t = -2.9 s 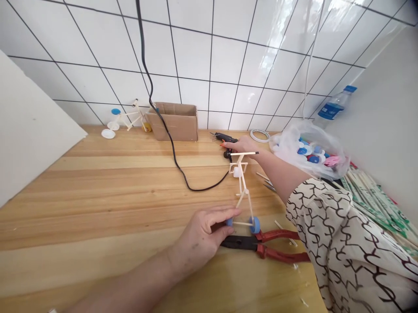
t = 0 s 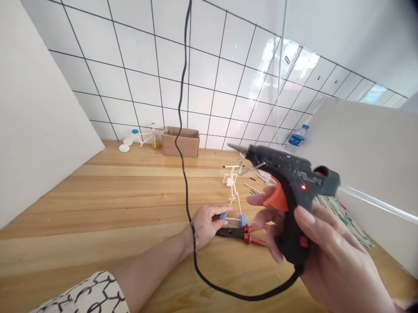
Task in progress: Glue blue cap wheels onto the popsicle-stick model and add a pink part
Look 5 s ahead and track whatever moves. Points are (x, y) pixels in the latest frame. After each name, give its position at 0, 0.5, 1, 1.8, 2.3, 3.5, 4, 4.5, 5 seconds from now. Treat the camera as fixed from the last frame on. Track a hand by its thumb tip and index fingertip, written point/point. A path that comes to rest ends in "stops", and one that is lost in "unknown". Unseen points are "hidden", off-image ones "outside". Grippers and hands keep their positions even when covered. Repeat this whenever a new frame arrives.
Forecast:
black hot glue gun: (294, 187) (277, 231) (261, 256) (233, 255) (234, 253) stops
right hand: (289, 199)/(265, 202) (271, 259)/(273, 263) (264, 281)/(260, 253) (242, 288)/(233, 258) (244, 285)/(236, 264) (240, 278)/(238, 270) stops

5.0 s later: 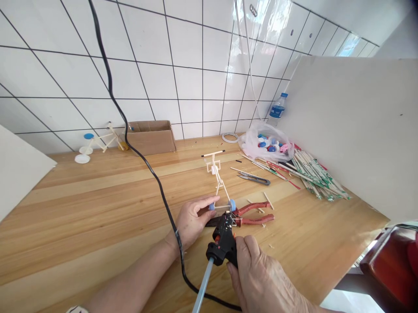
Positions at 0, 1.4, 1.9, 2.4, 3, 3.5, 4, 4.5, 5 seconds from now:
black hot glue gun: (223, 240) (222, 239) (222, 239) (222, 241) (221, 239) (221, 239) (229, 221) (248, 207) (248, 203)
right hand: (235, 262)/(232, 254) (234, 262)/(230, 254) (233, 261)/(230, 253) (234, 261)/(231, 256) (235, 261)/(232, 254) (233, 262)/(229, 253) (239, 240)/(234, 235) (255, 212)/(250, 228) (257, 207)/(253, 224)

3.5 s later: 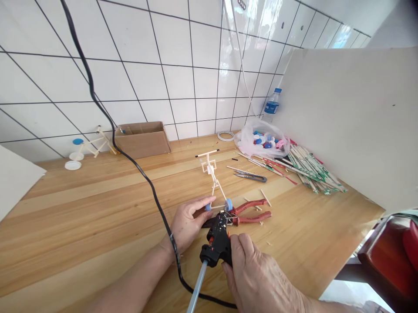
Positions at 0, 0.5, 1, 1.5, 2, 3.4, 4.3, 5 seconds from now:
black hot glue gun: (218, 239) (225, 222) (243, 206) (243, 202) (240, 203) (240, 204) (242, 204) (240, 206)
right hand: (231, 262)/(226, 254) (235, 240)/(230, 235) (251, 211)/(247, 227) (252, 206)/(250, 222) (249, 207)/(241, 221) (250, 210)/(246, 223) (252, 210)/(245, 220) (251, 214)/(249, 225)

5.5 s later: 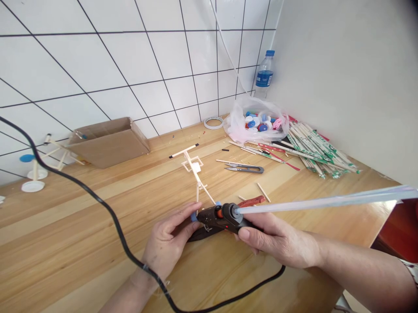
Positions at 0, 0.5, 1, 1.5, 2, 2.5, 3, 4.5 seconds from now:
black hot glue gun: (225, 219) (229, 217) (228, 217) (230, 216) (233, 213) (252, 206) (228, 190) (163, 101)
stick tricycle model with blue cap wheels: (199, 184) (200, 184) (200, 184) (200, 184) (200, 183) (198, 183) (193, 177) (196, 183)
right hand: (239, 233)/(244, 243) (242, 230)/(243, 242) (241, 230)/(245, 244) (242, 229)/(243, 240) (245, 224)/(241, 236) (259, 214)/(251, 233) (243, 205)/(230, 228) (153, 104)/(158, 100)

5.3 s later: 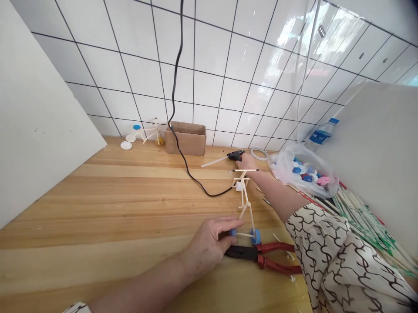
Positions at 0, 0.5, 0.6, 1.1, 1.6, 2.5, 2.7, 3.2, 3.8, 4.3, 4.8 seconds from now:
right hand: (235, 159)/(238, 157) (240, 162)/(243, 159) (245, 162)/(248, 160) (270, 230)/(263, 219) (266, 251)/(256, 229) (265, 246)/(256, 230) (265, 246)/(255, 228) (265, 247)/(255, 230) (265, 247)/(255, 230) (268, 245)/(259, 230) (273, 238)/(266, 232)

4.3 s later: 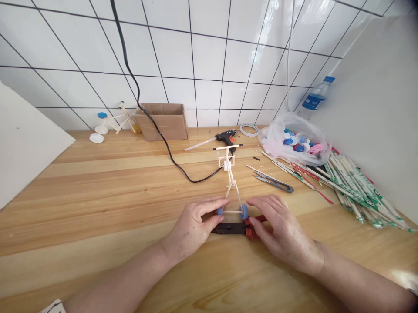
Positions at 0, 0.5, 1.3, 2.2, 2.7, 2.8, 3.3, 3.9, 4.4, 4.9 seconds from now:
right hand: (255, 219)/(244, 206) (259, 211)/(252, 207) (256, 216)/(248, 213) stops

